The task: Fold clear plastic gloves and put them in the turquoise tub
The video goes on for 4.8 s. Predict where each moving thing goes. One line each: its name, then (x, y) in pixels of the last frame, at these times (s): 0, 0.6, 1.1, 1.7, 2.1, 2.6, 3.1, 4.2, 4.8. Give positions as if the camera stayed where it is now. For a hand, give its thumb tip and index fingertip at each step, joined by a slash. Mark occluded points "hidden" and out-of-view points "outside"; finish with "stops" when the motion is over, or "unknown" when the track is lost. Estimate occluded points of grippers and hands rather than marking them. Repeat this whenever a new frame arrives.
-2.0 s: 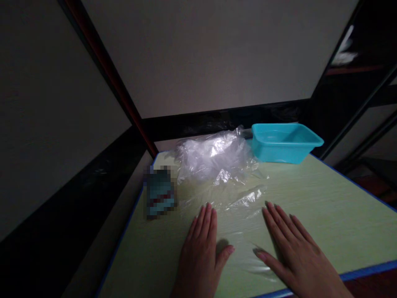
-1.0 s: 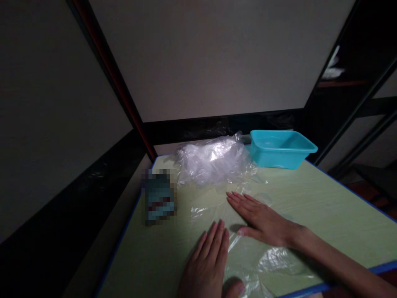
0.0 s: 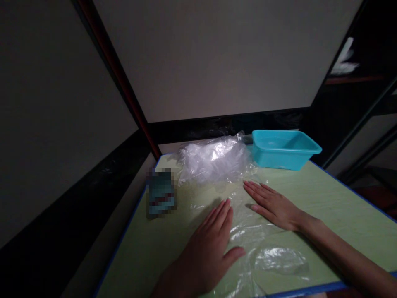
left hand: (241, 251)/(236, 210) (255, 222)/(243, 195) (206, 233)/(204, 207) (210, 222)/(201, 198) (267, 235)/(253, 205) (226, 230)/(223, 205) (213, 231)/(208, 205) stops
right hand: (251, 208)/(243, 187) (252, 208)/(242, 188) (251, 208)/(242, 187) (251, 207)/(242, 187) (251, 207)/(243, 189) (251, 207)/(242, 187) (251, 208)/(243, 187) (273, 211)/(264, 186) (269, 230)/(261, 197)

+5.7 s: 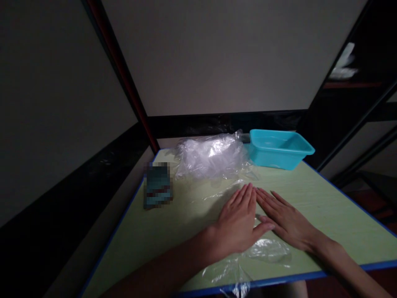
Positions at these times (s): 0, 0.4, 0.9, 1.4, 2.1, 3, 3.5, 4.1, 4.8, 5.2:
left hand: (273, 227)/(255, 191) (265, 224)/(250, 195) (211, 222)/(206, 198) (204, 226)/(201, 198) (206, 232)/(204, 202) (206, 227)/(201, 201) (206, 227)/(199, 198) (293, 255)/(260, 210) (211, 242)/(205, 211) (218, 233)/(207, 206)

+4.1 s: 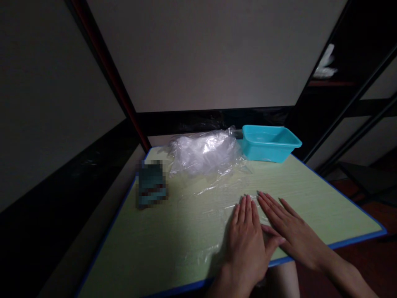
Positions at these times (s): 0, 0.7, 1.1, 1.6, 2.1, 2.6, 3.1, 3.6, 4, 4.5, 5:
left hand: (286, 239)/(255, 202) (210, 235)/(202, 207) (216, 226)/(203, 201) (215, 226)/(204, 202) (264, 236)/(248, 205) (223, 235)/(213, 206) (214, 234)/(205, 207) (213, 246)/(208, 212) (210, 247)/(207, 212) (198, 248)/(196, 213) (197, 247)/(197, 212)
right hand: (262, 229)/(258, 200) (267, 226)/(263, 197) (242, 245)/(240, 207) (252, 251)/(250, 208) (253, 246)/(250, 209) (252, 250)/(250, 208) (272, 244)/(271, 206) (272, 230)/(271, 196) (256, 225)/(257, 194) (255, 225)/(256, 194) (257, 226)/(253, 196)

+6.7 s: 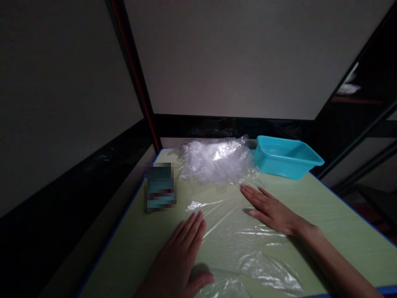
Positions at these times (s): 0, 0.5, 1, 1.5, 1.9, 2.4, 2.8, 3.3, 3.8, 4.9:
left hand: (204, 273)/(209, 222) (240, 250)/(231, 204) (255, 225)/(243, 195) (197, 229)/(196, 202) (193, 237)/(200, 212) (194, 236)/(199, 212) (195, 242)/(196, 209) (197, 244)/(197, 207) (244, 264)/(238, 226) (184, 258)/(194, 247)
right hand: (249, 213)/(241, 190) (251, 209)/(243, 188) (252, 204)/(244, 187) (253, 202)/(245, 187) (268, 211)/(256, 192) (263, 219)/(258, 195) (257, 249)/(255, 206) (264, 240)/(260, 205) (235, 286)/(233, 231) outside

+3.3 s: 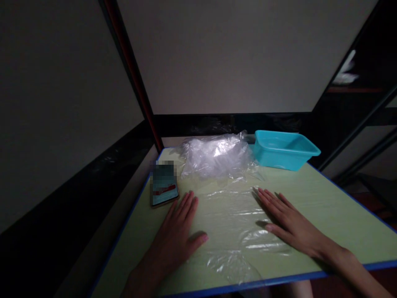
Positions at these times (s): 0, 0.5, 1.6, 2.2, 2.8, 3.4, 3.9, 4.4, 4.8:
left hand: (201, 234)/(199, 200) (245, 249)/(238, 216) (189, 245)/(198, 235) (193, 253)/(201, 234) (191, 246)/(200, 230) (188, 244)/(194, 223) outside/(232, 239) (206, 288)/(199, 236) (240, 291)/(233, 235)
right hand: (264, 228)/(259, 195) (237, 268)/(233, 220) outside/(245, 284) (246, 227)/(242, 231) (232, 263)/(225, 226) (226, 283)/(230, 223) (232, 278)/(230, 227) (249, 272)/(250, 222) (238, 282)/(234, 220)

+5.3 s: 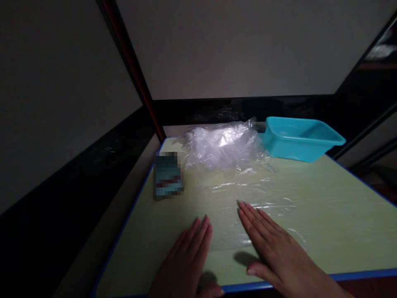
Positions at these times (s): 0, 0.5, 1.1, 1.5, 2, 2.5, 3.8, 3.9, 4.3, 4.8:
clear plastic bag: (241, 210) (240, 211) (240, 211) (244, 223) (244, 223) (246, 222) (251, 221) (251, 221) (254, 227) (251, 230)
left hand: (219, 284)/(217, 229) (200, 241)/(209, 215) (196, 237)/(206, 217) (197, 237)/(207, 217) (199, 236)/(206, 218) (199, 235)/(207, 218) (199, 237)/(207, 218) (198, 237)/(207, 218) (212, 232)/(220, 201) (249, 225)/(249, 191)
right hand: (245, 271)/(240, 214) outside/(240, 242) (258, 297)/(244, 248) outside/(256, 257) (270, 188)/(264, 188) (254, 173)/(257, 176) (247, 183)/(243, 179) (250, 179)/(245, 177) (261, 189)/(263, 193) (259, 199)/(261, 203)

